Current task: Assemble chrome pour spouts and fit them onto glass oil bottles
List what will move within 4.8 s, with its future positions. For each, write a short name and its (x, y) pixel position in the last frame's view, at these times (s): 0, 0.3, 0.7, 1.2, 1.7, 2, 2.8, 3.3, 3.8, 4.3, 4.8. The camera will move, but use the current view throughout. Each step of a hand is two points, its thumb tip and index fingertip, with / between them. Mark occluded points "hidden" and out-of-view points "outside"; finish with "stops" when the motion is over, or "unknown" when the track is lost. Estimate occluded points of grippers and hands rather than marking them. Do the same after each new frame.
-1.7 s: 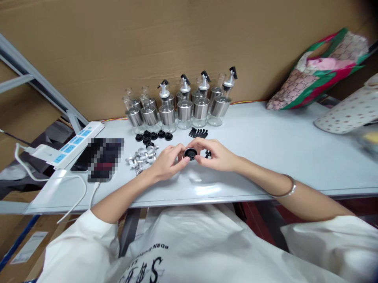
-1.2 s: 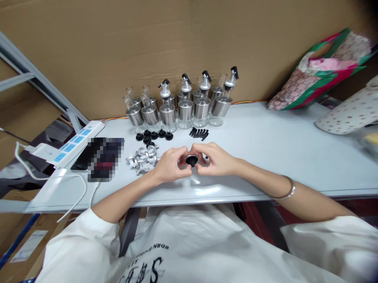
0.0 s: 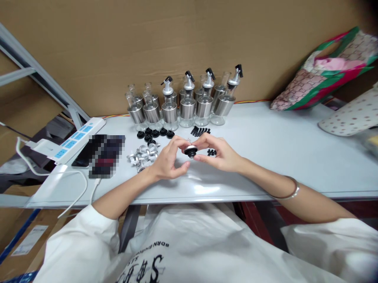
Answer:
black round spout base: (191, 152) (190, 152) (190, 152) (193, 153) (193, 158) (188, 161) (186, 159) (185, 157) (187, 159) (188, 160) (189, 163)
chrome pour spout body: (191, 146) (190, 148) (190, 147) (194, 146) (195, 149) (192, 151) (193, 150) (189, 151) (192, 151) (192, 153) (194, 155)
black plastic spout lever: (209, 131) (209, 131) (209, 131) (207, 134) (206, 136) (208, 137) (208, 139) (196, 148) (198, 149) stops
left hand: (190, 163)/(190, 148) (190, 160)/(192, 148) (192, 160)/(194, 147) (194, 159)/(194, 148) (192, 161)/(199, 156) (190, 162)/(195, 159) (194, 160)/(194, 159) (189, 157)/(190, 154) (195, 162)/(192, 156) (196, 163)/(192, 158) (197, 167)/(193, 160)
right hand: (193, 160)/(195, 150) (193, 159)/(197, 151) (194, 157)/(199, 151) (203, 129)/(205, 135) (211, 135)/(209, 137) (211, 134)/(213, 135) (211, 135)/(209, 136) (197, 143)/(201, 144) (195, 145)/(195, 143) (196, 143)/(193, 143) (194, 147)/(197, 148)

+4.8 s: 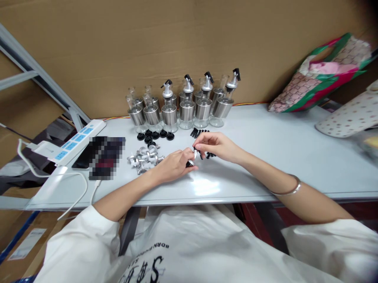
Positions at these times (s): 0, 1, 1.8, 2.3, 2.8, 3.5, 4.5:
chrome pour spout body: (194, 156) (197, 165) (190, 156) (189, 154) (187, 151) (187, 153) (188, 157)
black plastic spout lever: (199, 153) (201, 162) (195, 152) (194, 150) (192, 150) (193, 151) (195, 157)
left hand: (197, 168)/(193, 162) (199, 177)/(196, 166) (197, 165)/(188, 157) (195, 161)/(190, 151) (192, 155)/(187, 150) (194, 157)/(188, 152) (197, 164)/(187, 157)
right hand: (194, 148)/(196, 149) (204, 167)/(197, 160) (196, 152)/(184, 146) (195, 150)/(186, 144) (197, 148)/(194, 148) (196, 151)/(195, 151) (196, 156)/(198, 153)

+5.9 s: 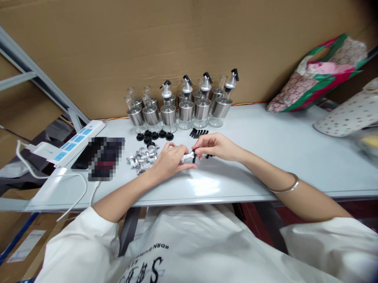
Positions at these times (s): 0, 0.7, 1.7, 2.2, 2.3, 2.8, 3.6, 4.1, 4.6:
chrome pour spout body: (187, 157) (187, 156) (188, 156) (188, 159) (188, 159) (190, 169) (186, 170) stops
black plastic spout lever: (194, 157) (196, 156) (195, 154) (194, 155) (194, 156) (198, 170) (194, 171) stops
left hand: (197, 169)/(186, 155) (197, 166)/(188, 154) (197, 166)/(187, 155) (197, 169)/(187, 157) (197, 169)/(187, 158) (197, 182)/(189, 167) (198, 183)/(185, 168) (197, 176)/(186, 168) (199, 185)/(187, 168)
right hand: (196, 153)/(196, 152) (194, 156)/(196, 152) (193, 151)/(198, 151) (195, 157)/(197, 153) (196, 158)/(198, 153) (202, 173)/(198, 163) (197, 174)/(197, 169) stops

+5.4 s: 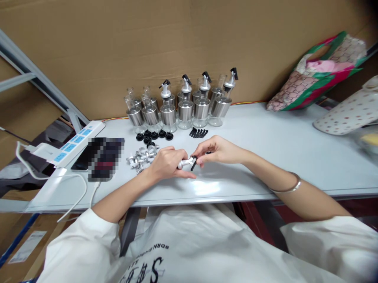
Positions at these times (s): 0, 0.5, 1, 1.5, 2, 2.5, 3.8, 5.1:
black plastic spout lever: (194, 164) (194, 163) (192, 161) (191, 161) (192, 160) (192, 159) (190, 160) (190, 155)
left hand: (196, 181)/(184, 161) (196, 180)/(183, 160) (195, 176)/(183, 158) (195, 175)/(183, 159) (194, 171)/(184, 161) (192, 164)/(183, 162) (190, 165)/(183, 162) (193, 161)/(182, 157)
right hand: (198, 164)/(194, 161) (196, 161)/(191, 159) (194, 160)/(189, 157) (193, 161)/(188, 156) (194, 162)/(191, 157) (193, 162)/(189, 158) (193, 162)/(191, 159) (193, 157)/(197, 155)

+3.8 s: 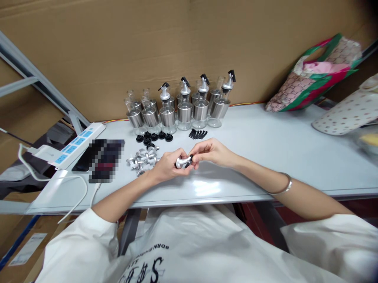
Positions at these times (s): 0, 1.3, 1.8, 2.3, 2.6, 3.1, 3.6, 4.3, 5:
left hand: (190, 166)/(182, 163) (192, 162)/(182, 158) (194, 168)/(182, 159) (194, 170)/(183, 159) (194, 170)/(183, 159) (195, 170)/(184, 159) (196, 169)/(183, 158) (195, 172)/(182, 159) (195, 167)/(183, 158)
right hand: (192, 163)/(190, 159) (192, 157)/(196, 156) (193, 160)/(194, 156) (193, 160)/(193, 159) (193, 160)/(194, 154) (193, 162)/(196, 153) (192, 161)/(196, 153) (193, 158)/(195, 153) (191, 158)/(188, 157)

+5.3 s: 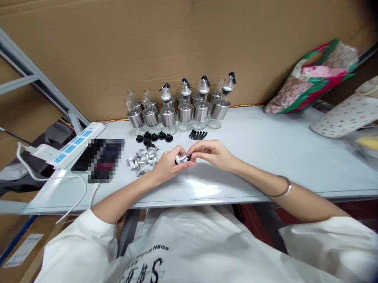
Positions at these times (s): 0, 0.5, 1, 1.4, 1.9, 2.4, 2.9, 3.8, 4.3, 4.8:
chrome pour spout body: (181, 159) (184, 162) (185, 161) (184, 161) (184, 161) (184, 161) (184, 161) (184, 167) stops
left hand: (194, 162)/(183, 159) (189, 150)/(187, 163) (190, 151)/(186, 164) (191, 148)/(186, 164) (187, 145)/(187, 164) (186, 145)/(187, 165) (185, 144)/(186, 165) (193, 156)/(187, 168) (193, 159)/(186, 167) (193, 160)/(188, 167)
right hand: (191, 156)/(188, 156) (192, 156)/(187, 155) (192, 158)/(187, 156) (191, 157)/(193, 157) (191, 158)/(193, 156) (191, 158)/(194, 155) (192, 161)/(192, 155) (192, 165)/(195, 160) stops

